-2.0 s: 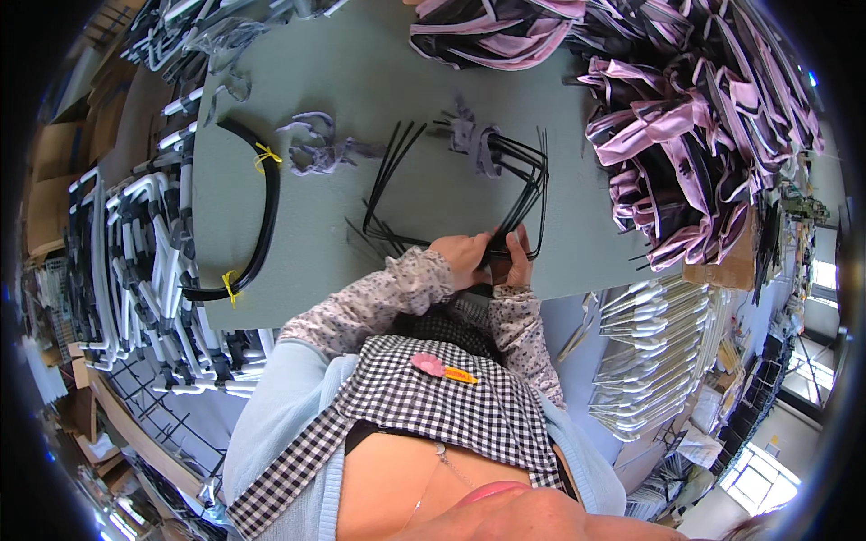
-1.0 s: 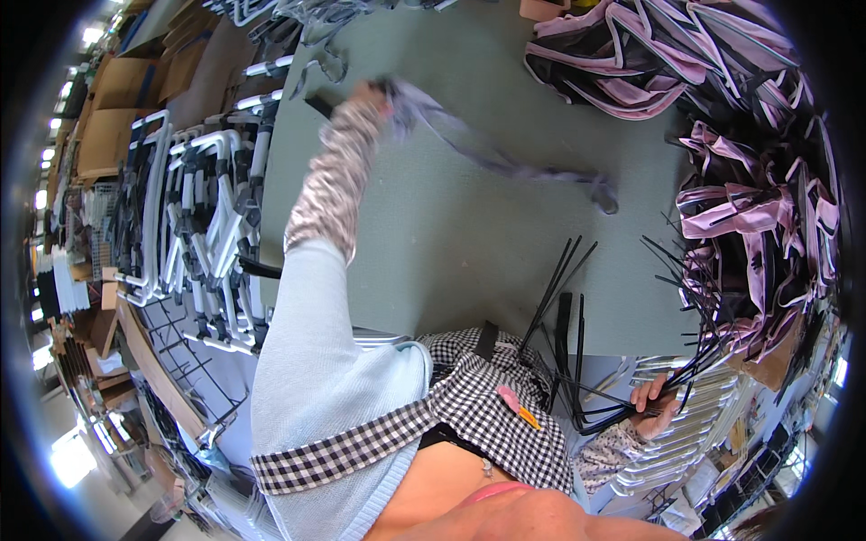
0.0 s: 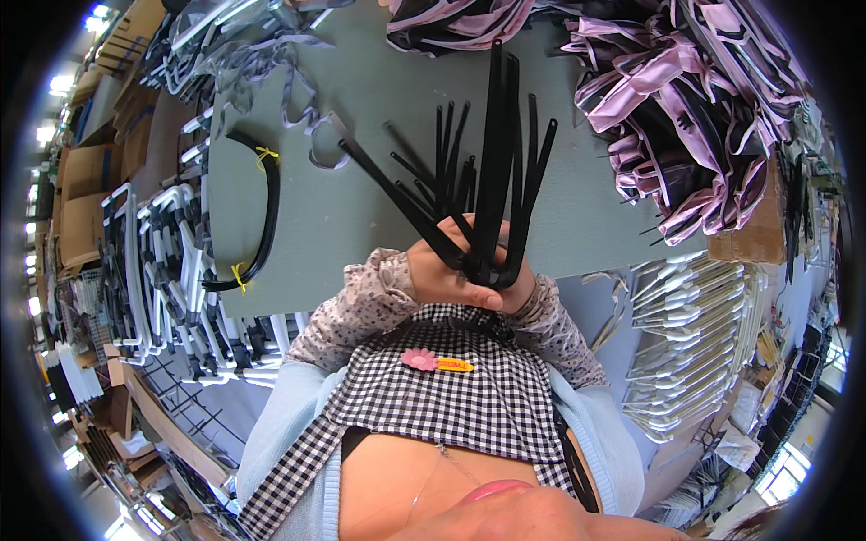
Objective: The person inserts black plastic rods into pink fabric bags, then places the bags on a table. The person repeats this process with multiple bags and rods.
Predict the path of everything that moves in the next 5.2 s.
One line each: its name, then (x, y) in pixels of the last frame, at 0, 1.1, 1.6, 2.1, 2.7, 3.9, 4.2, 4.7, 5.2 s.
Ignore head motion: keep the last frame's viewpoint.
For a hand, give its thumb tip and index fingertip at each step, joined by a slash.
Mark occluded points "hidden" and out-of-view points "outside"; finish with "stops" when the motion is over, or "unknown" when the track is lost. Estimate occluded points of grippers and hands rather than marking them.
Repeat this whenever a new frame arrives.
large bundle of black U-shaped rods: (484, 243) (481, 241) (491, 257) (492, 254) (510, 249) (520, 232) (533, 242) (540, 256) (519, 254)
small bunch of black U-shaped rods: hidden hidden hidden hidden hidden hidden hidden (372, 190) (452, 241)
left hand: (490, 310)/(506, 243) (464, 319)/(486, 260) (464, 284)/(503, 242) (505, 256)/(510, 238) (493, 198)/(506, 220) (499, 223)/(490, 231) (439, 164)/(458, 185) (366, 138)/(390, 163) (450, 199)/(478, 207)
right hand: (457, 290)/(454, 248) (466, 301)/(453, 279) (482, 331)/(470, 288) (478, 328)/(467, 298) (485, 295)/(503, 254) (498, 263)/(497, 241) (502, 270)/(494, 261) (538, 266)/(524, 234) (479, 288)/(470, 244)

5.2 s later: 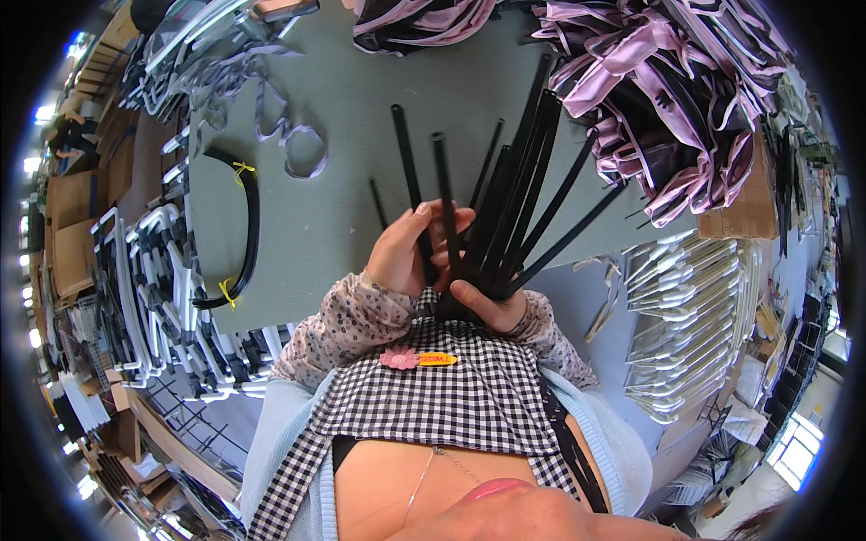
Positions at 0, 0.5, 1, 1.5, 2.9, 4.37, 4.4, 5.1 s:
large bundle of black U-shaped rods: (494, 250) (510, 252) (534, 252) (532, 258) (531, 193) (519, 197) (518, 198) (519, 225)
small bunch of black U-shaped rods: (422, 243) (429, 242) (276, 273) (339, 201) stops
single black U-shaped rod: hidden hidden hidden hidden hidden (181, 320) (180, 315) (369, 175)
left hand: (419, 200)/(448, 206) (441, 229)/(457, 229) (258, 168)/(287, 172) (409, 171)/(399, 162) (454, 258)/(451, 205) (101, 317)/(129, 315) (123, 290)/(149, 284) (490, 292)/(506, 215)
right hand: (455, 288)/(443, 244) (485, 278)/(467, 256) (497, 297)/(488, 278) (454, 299)/(449, 261) (519, 174)/(473, 152) (543, 155)/(535, 132) (553, 158)/(544, 137) (512, 217)/(481, 212)

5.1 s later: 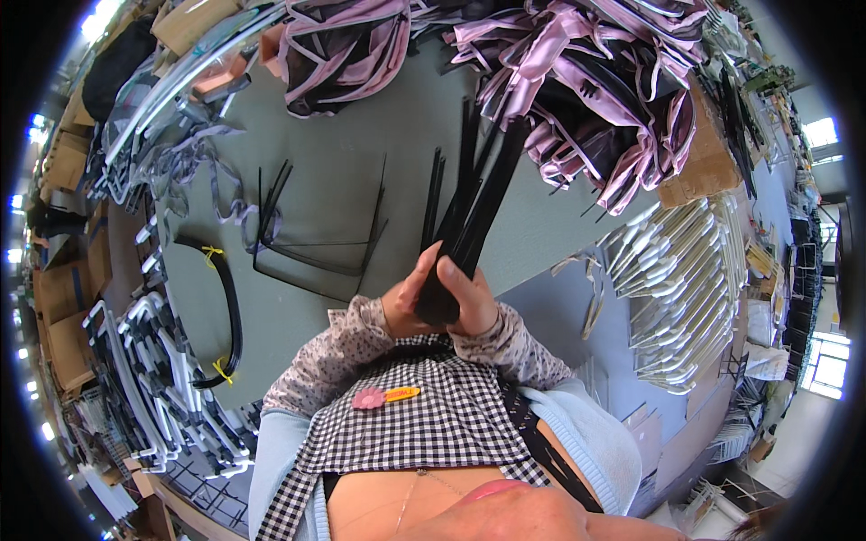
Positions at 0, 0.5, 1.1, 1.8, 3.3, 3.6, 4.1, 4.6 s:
large bundle of black U-shaped rods: (453, 264) (453, 261) (300, 303) (229, 218) (245, 165) stops
small bunch of black U-shaped rods: (309, 277) (309, 277) (309, 277) (351, 281) (671, 365) (634, 409) (647, 382) (664, 388)
bundle of black curved strips: (735, 135) (735, 135) (735, 135) (735, 135) (735, 135) (735, 135) (698, 129) (698, 123)
left hand: (456, 326)/(453, 251) (455, 344)/(462, 333) (328, 299)/(312, 295) (254, 203)/(245, 204) (632, 357)/(644, 343) (719, 275)/(725, 252) (706, 91)/(681, 75) (702, 85)/(682, 74)
right hand: (447, 257)/(420, 258) (454, 275)/(433, 293) (380, 219)/(379, 185) (367, 289)/(368, 272) (637, 388)/(648, 372) (650, 415)/(650, 405) (666, 400)/(665, 396) (679, 398)/(677, 392)

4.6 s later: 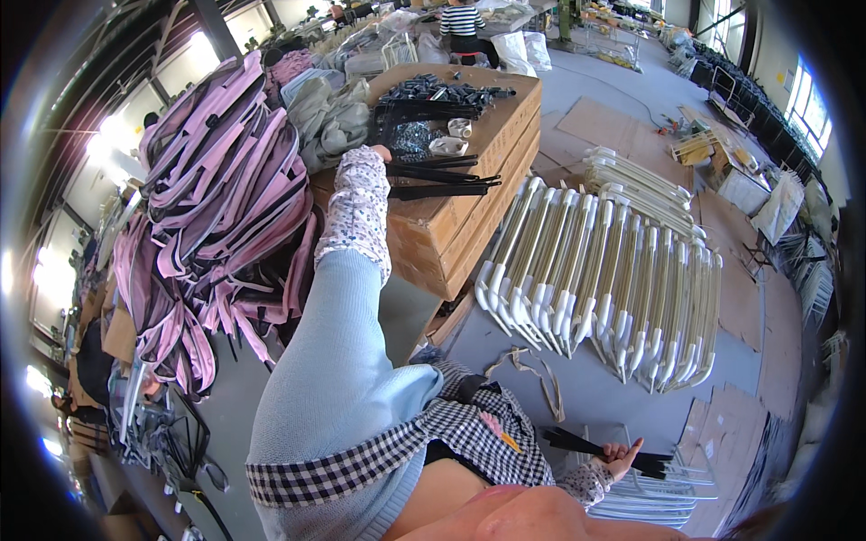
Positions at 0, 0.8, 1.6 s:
small bunch of black U-shaped rods: (609, 453) (604, 440) (640, 428)
bundle of black curved strips: (430, 177) (434, 176) (679, 218)
left hand: (389, 149)/(373, 161) (392, 146)/(392, 154) (622, 210)/(617, 198)
right hand: (642, 446)/(641, 437) (641, 435)/(642, 428) (669, 423)/(674, 402)

